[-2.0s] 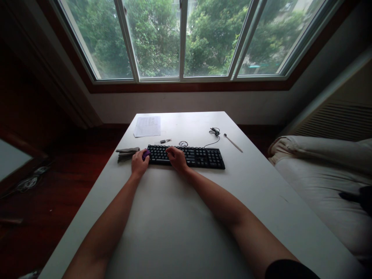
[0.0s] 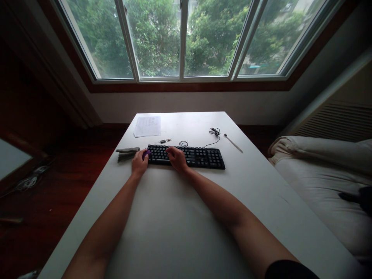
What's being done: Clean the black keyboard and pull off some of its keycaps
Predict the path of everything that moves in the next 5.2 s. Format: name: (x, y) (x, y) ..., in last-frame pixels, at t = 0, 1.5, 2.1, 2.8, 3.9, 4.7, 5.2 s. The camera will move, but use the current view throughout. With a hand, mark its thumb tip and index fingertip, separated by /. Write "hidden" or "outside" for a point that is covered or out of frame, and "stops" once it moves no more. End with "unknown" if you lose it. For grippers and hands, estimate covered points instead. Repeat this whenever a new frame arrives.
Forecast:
purple cleaning brush: (146, 153) (147, 155) (154, 157) (146, 153) (147, 154) (153, 157) (162, 152)
left hand: (147, 155)/(147, 150) (148, 156)/(148, 151) (154, 157)/(158, 153) (144, 154)/(146, 150) (145, 155)/(148, 152) (155, 157)/(156, 154) (163, 153)/(166, 151)

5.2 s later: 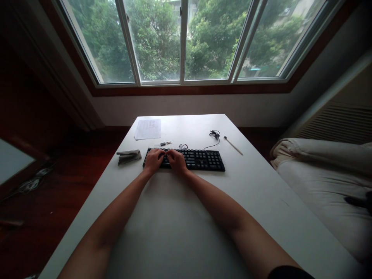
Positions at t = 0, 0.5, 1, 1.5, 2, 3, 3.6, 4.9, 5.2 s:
purple cleaning brush: (162, 155) (148, 152) (144, 154) (146, 154) (146, 153) (154, 154) (160, 154) stops
left hand: (162, 155)/(165, 153) (149, 152)/(151, 151) (145, 154)/(147, 152) (148, 155)/(148, 151) (148, 154)/(149, 151) (155, 155)/(157, 151) (160, 157)/(161, 156) stops

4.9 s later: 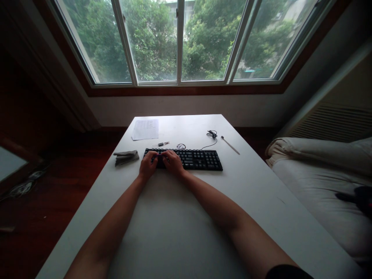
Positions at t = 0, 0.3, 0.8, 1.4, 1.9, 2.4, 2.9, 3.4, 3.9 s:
purple cleaning brush: (159, 157) (159, 157) (159, 157) (167, 150) (155, 148) (147, 149) (167, 152) (198, 150) (164, 159)
left hand: (157, 158)/(158, 155) (159, 159)/(159, 154) (158, 158)/(157, 155) (146, 154)/(147, 152) (145, 156)/(145, 152) stops
right hand: (164, 157)/(160, 155) (164, 156)/(161, 155) (162, 159)/(160, 154) (169, 151)/(168, 147) (157, 150)/(155, 146) (151, 149)/(147, 149) (169, 152)/(165, 151) (198, 153)/(197, 149) (164, 165)/(164, 163)

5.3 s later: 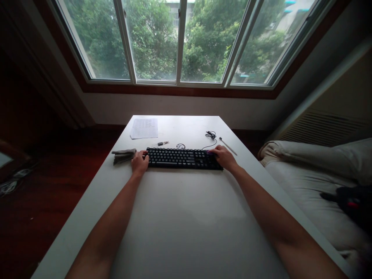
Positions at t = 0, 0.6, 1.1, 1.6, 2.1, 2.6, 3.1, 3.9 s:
black keyboard: (183, 159) (183, 159) (183, 159) (187, 158) (189, 158) (191, 156) (194, 160) (195, 164)
purple cleaning brush: (211, 153) (228, 148) (230, 148) (233, 148) stops
left hand: (147, 155)/(148, 152) (147, 155)/(148, 152) (148, 155)/(148, 153) (148, 155)/(148, 151) (148, 155)/(148, 151) (152, 156)/(151, 151) (148, 153)/(149, 152) (161, 147)/(161, 142)
right hand: (216, 154)/(209, 151) (231, 148)/(233, 145) (237, 146)/(240, 145) (221, 146)/(219, 147) (219, 147)/(218, 148) (215, 150)/(214, 148) (221, 149)/(219, 150) (219, 150)/(217, 151)

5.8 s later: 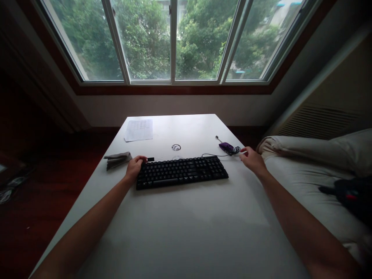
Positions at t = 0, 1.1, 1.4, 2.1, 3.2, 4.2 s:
wire keycap puller: (152, 160) (145, 161) (141, 165) (141, 153) (145, 147) (147, 152)
bundled black keyboard cable: (235, 150) (232, 160) (235, 165) (241, 178) stops
left hand: (143, 161)/(147, 159) (136, 165)/(139, 165) (138, 168)/(140, 170) (137, 163)/(138, 163) (140, 155)/(140, 155) (148, 159)/(147, 163)
right hand: (241, 155)/(240, 151) (225, 160)/(225, 157) (223, 164)/(220, 163) (225, 163)/(220, 160) (222, 162)/(222, 162) (154, 157)/(152, 148)

